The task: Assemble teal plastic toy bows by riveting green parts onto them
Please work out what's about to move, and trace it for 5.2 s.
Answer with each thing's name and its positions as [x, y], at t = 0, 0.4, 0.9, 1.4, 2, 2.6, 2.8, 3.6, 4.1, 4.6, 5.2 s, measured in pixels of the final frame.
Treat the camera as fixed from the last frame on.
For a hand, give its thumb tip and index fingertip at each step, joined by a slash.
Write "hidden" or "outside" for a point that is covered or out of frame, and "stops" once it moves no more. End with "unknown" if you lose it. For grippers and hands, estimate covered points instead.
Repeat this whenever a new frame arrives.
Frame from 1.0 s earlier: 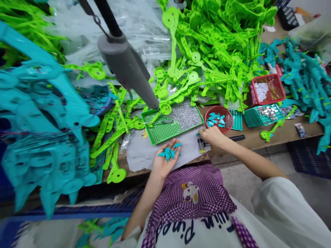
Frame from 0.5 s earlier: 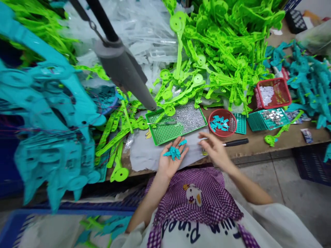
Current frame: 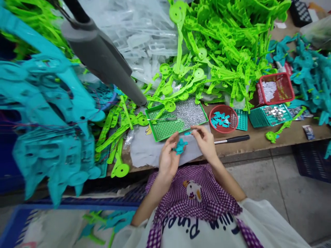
handful of small teal plastic pieces: [180, 145] [181, 139] [181, 139] [181, 139] [181, 139] hidden hidden hidden hidden hidden hidden
small teal plastic piece: hidden hidden [174, 143] [169, 146] [169, 147] [168, 146] [168, 148] [178, 128] hidden hidden hidden
left hand: [175, 143]/[174, 135] [165, 143]/[166, 141] [176, 149]/[177, 147] [170, 151]/[170, 148] [170, 150]/[170, 148] [168, 150]/[169, 147] [168, 151]/[168, 149] [180, 134]/[179, 132] [165, 143]/[168, 134] [139, 152]/[147, 130] [165, 153]/[163, 149]
right hand: [193, 130]/[189, 129] [182, 136]/[180, 133] [190, 146]/[186, 141] [189, 149]/[186, 132] [186, 148]/[186, 142] [179, 141]/[183, 138] [182, 139]/[184, 137] [221, 121]/[222, 117] [196, 151]/[192, 148] [187, 150]/[187, 148] [182, 144]/[177, 143]

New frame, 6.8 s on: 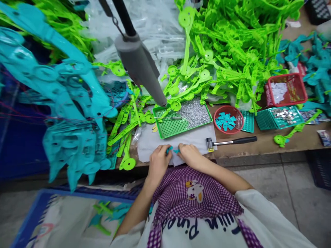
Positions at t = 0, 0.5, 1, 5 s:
left hand: [169, 151]/[171, 147] [169, 153]/[170, 149] [169, 149]/[167, 148] [117, 86]/[106, 76]
right hand: [178, 153]/[179, 149] [179, 152]/[179, 150] [178, 151]/[179, 148] [214, 140]/[210, 139]

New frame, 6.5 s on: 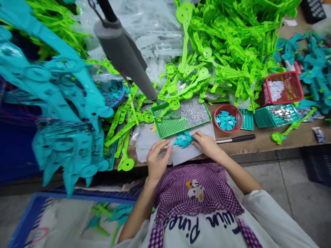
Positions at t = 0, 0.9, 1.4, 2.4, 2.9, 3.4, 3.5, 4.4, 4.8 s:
small teal plastic piece: hidden hidden hidden [191, 134] [190, 136] [193, 123] [193, 123] [227, 121] [228, 120]
small teal plastic piece: hidden hidden [192, 136] [201, 134] [198, 137] [197, 120] [197, 119] [233, 120] [234, 120]
left hand: [169, 147]/[170, 142] [191, 108]/[194, 103] [187, 141]/[191, 135] [194, 129]/[189, 127] [191, 134]/[188, 132] [195, 124]/[189, 120] [195, 123]/[189, 120] [226, 122]/[227, 120] [227, 122]/[228, 119]
right hand: [191, 144]/[189, 140] [192, 141]/[190, 138] [195, 137]/[191, 135] [199, 130]/[197, 128] [196, 135]/[196, 133] [197, 117]/[195, 115] [197, 116]/[196, 114] [234, 116]/[234, 116] [234, 118]/[233, 117]

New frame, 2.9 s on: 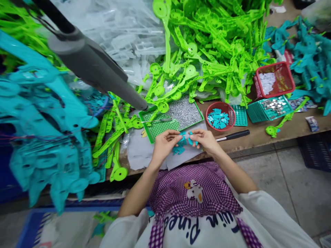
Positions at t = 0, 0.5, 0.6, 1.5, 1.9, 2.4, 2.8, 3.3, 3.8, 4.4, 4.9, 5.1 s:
small teal plastic piece: [183, 138] [183, 126] [184, 126] [220, 120] [221, 119] [222, 118] hidden hidden hidden hidden hidden hidden
small teal plastic piece: [191, 139] [187, 122] [188, 121] [226, 118] [226, 118] [225, 118] hidden hidden hidden hidden hidden hidden
small teal plastic piece: hidden hidden hidden hidden hidden hidden hidden hidden [163, 143] [159, 147] stops
small teal plastic piece: hidden hidden hidden hidden hidden hidden hidden hidden [185, 145] [187, 149] [188, 154] [189, 154]
left hand: [183, 136]/[180, 135] [185, 127]/[180, 123] [186, 126]/[180, 123] [219, 120]/[220, 118] [220, 120]/[221, 118] [220, 116]/[225, 116] [173, 154]/[170, 146] [169, 152]/[170, 148] [161, 150]/[162, 144] [158, 147]/[153, 146] [161, 152]/[159, 149] [162, 151]/[161, 148]
right hand: [188, 138]/[189, 135] [186, 120]/[185, 117] [186, 119]/[186, 116] [227, 115]/[226, 114] [226, 116]/[226, 115] [225, 113]/[222, 111] [190, 150]/[188, 146] [181, 153]/[180, 150] [184, 150]/[185, 150] [182, 147]/[184, 145] [182, 150]/[184, 150] [183, 150]/[184, 151]

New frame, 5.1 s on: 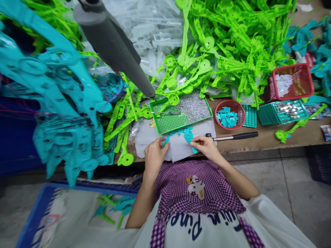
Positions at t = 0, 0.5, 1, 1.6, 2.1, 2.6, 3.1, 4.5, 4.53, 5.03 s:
small teal plastic piece: [166, 141] [190, 133] [227, 112] hidden hidden hidden hidden hidden hidden hidden
small teal plastic piece: [194, 148] [216, 130] [234, 113] hidden hidden hidden hidden hidden hidden hidden
small teal plastic piece: hidden hidden hidden hidden hidden [185, 142] [185, 143] [205, 134] [208, 132] hidden
small teal plastic piece: hidden hidden hidden hidden hidden [193, 140] [193, 140] [223, 119] [229, 119] hidden
left hand: [167, 143]/[166, 140] [195, 132]/[194, 130] [226, 115]/[230, 114] [183, 139]/[180, 131] [186, 142]/[186, 134] [186, 143]/[187, 141] [184, 143]/[185, 143] [203, 134]/[204, 135] [210, 131]/[211, 132] [213, 125]/[215, 122]
right hand: [189, 144]/[190, 145] [216, 131]/[214, 130] [238, 115]/[234, 110] [188, 143]/[189, 132] [191, 143]/[188, 137] [192, 141]/[191, 139] [193, 142]/[191, 140] [221, 121]/[222, 121] [226, 120]/[227, 119] [234, 119]/[232, 115]

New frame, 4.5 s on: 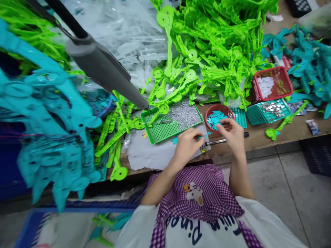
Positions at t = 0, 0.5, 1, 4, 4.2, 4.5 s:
handful of small teal plastic pieces: hidden hidden hidden hidden [127, 124] [189, 138]
left hand: [201, 137]/[203, 138] [204, 131]/[206, 128] [176, 147]/[180, 142] unknown
right hand: [216, 125]/[216, 124] [224, 124]/[222, 120] [180, 142]/[180, 138] [154, 129]/[148, 129] [187, 142]/[182, 141] [195, 147]/[192, 147]

